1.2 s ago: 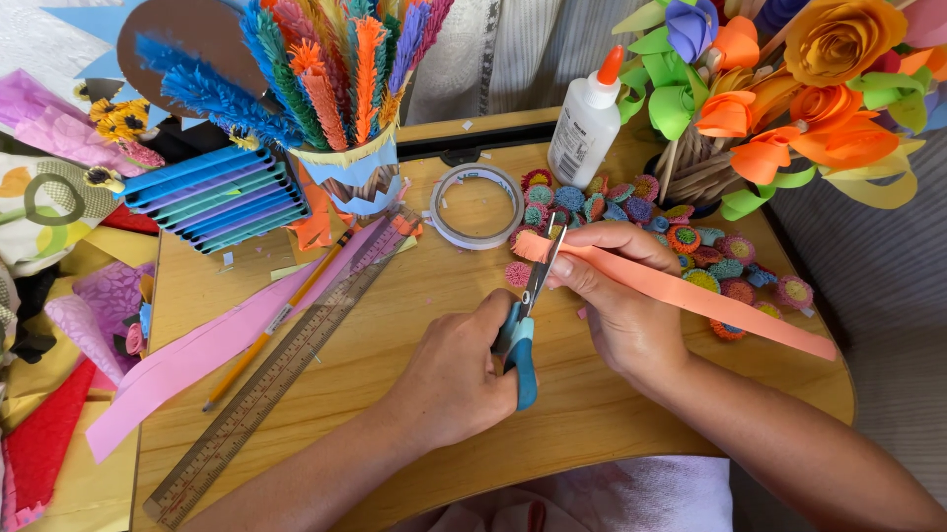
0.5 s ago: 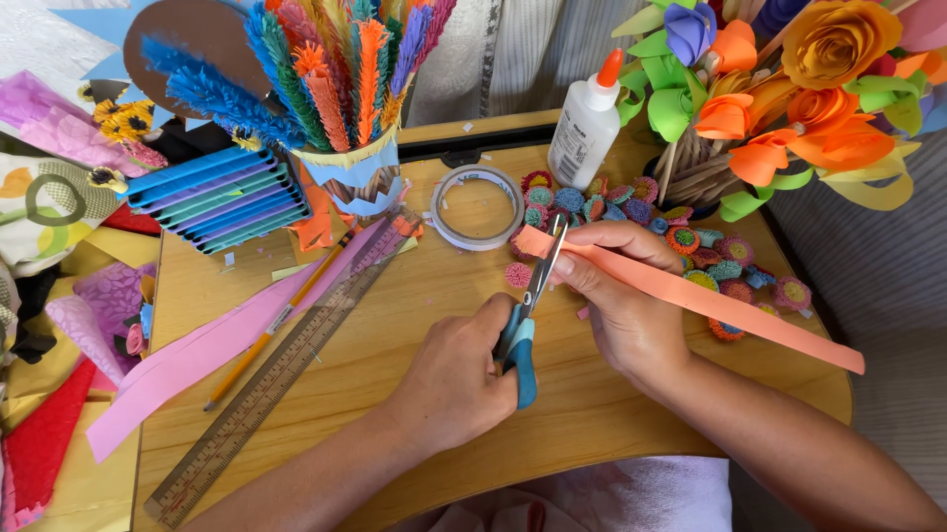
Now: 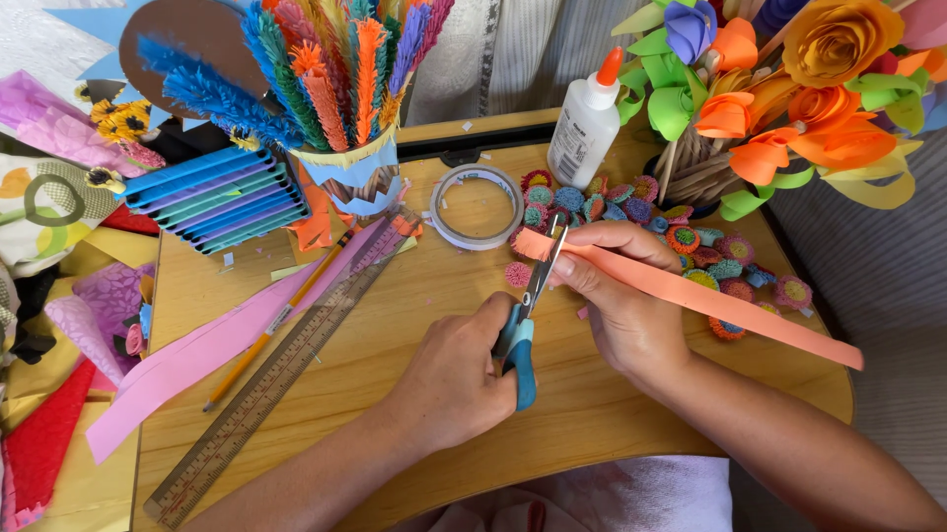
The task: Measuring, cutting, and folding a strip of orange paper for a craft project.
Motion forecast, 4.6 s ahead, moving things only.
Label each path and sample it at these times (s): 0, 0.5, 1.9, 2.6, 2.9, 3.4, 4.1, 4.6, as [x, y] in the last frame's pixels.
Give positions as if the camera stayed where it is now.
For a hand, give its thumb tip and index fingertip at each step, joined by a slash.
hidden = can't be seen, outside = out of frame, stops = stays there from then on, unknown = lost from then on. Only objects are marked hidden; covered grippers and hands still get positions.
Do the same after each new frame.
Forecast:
orange paper strip: [687, 296] [692, 297] [725, 312] [726, 309] [726, 317] stops

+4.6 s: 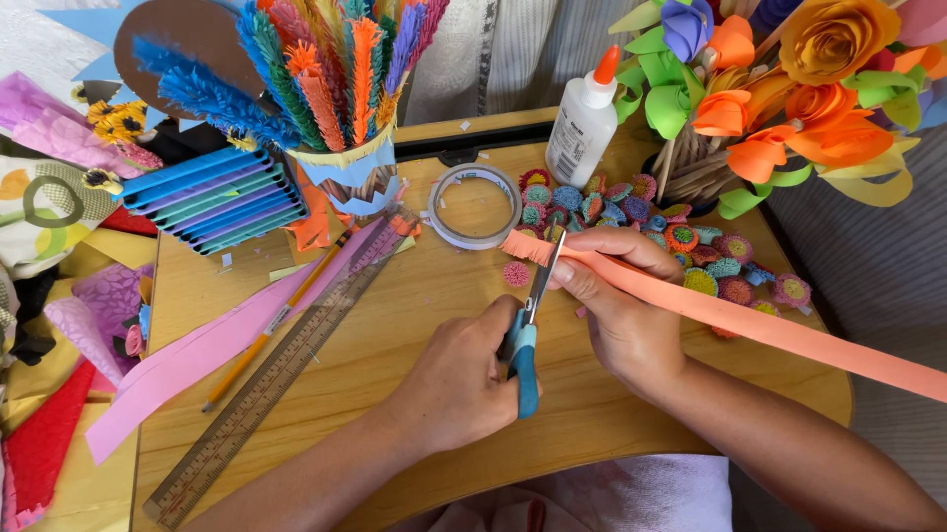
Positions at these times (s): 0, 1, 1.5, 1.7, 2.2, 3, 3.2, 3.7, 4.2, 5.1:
teal-handled scissors: [528, 315] [529, 315] [529, 315] [528, 309] [528, 308] [528, 312] [527, 309] [527, 308] [530, 312] [436, 271]
left hand: [521, 381]/[510, 352] [520, 382]/[511, 353] [517, 379]/[507, 352] [505, 376]/[503, 350] [505, 371]/[501, 348] [516, 374]/[504, 350] [502, 372]/[503, 344] [503, 369]/[502, 344] [507, 375]/[507, 349] [490, 316]/[465, 274]
right hand: [559, 269]/[569, 245] [560, 267]/[568, 250] [561, 271]/[569, 250] [560, 264]/[571, 245] [561, 262]/[568, 244] [559, 267]/[565, 246] [560, 263]/[568, 243] [563, 264]/[570, 243] [561, 267]/[571, 246] [572, 255]/[580, 234]

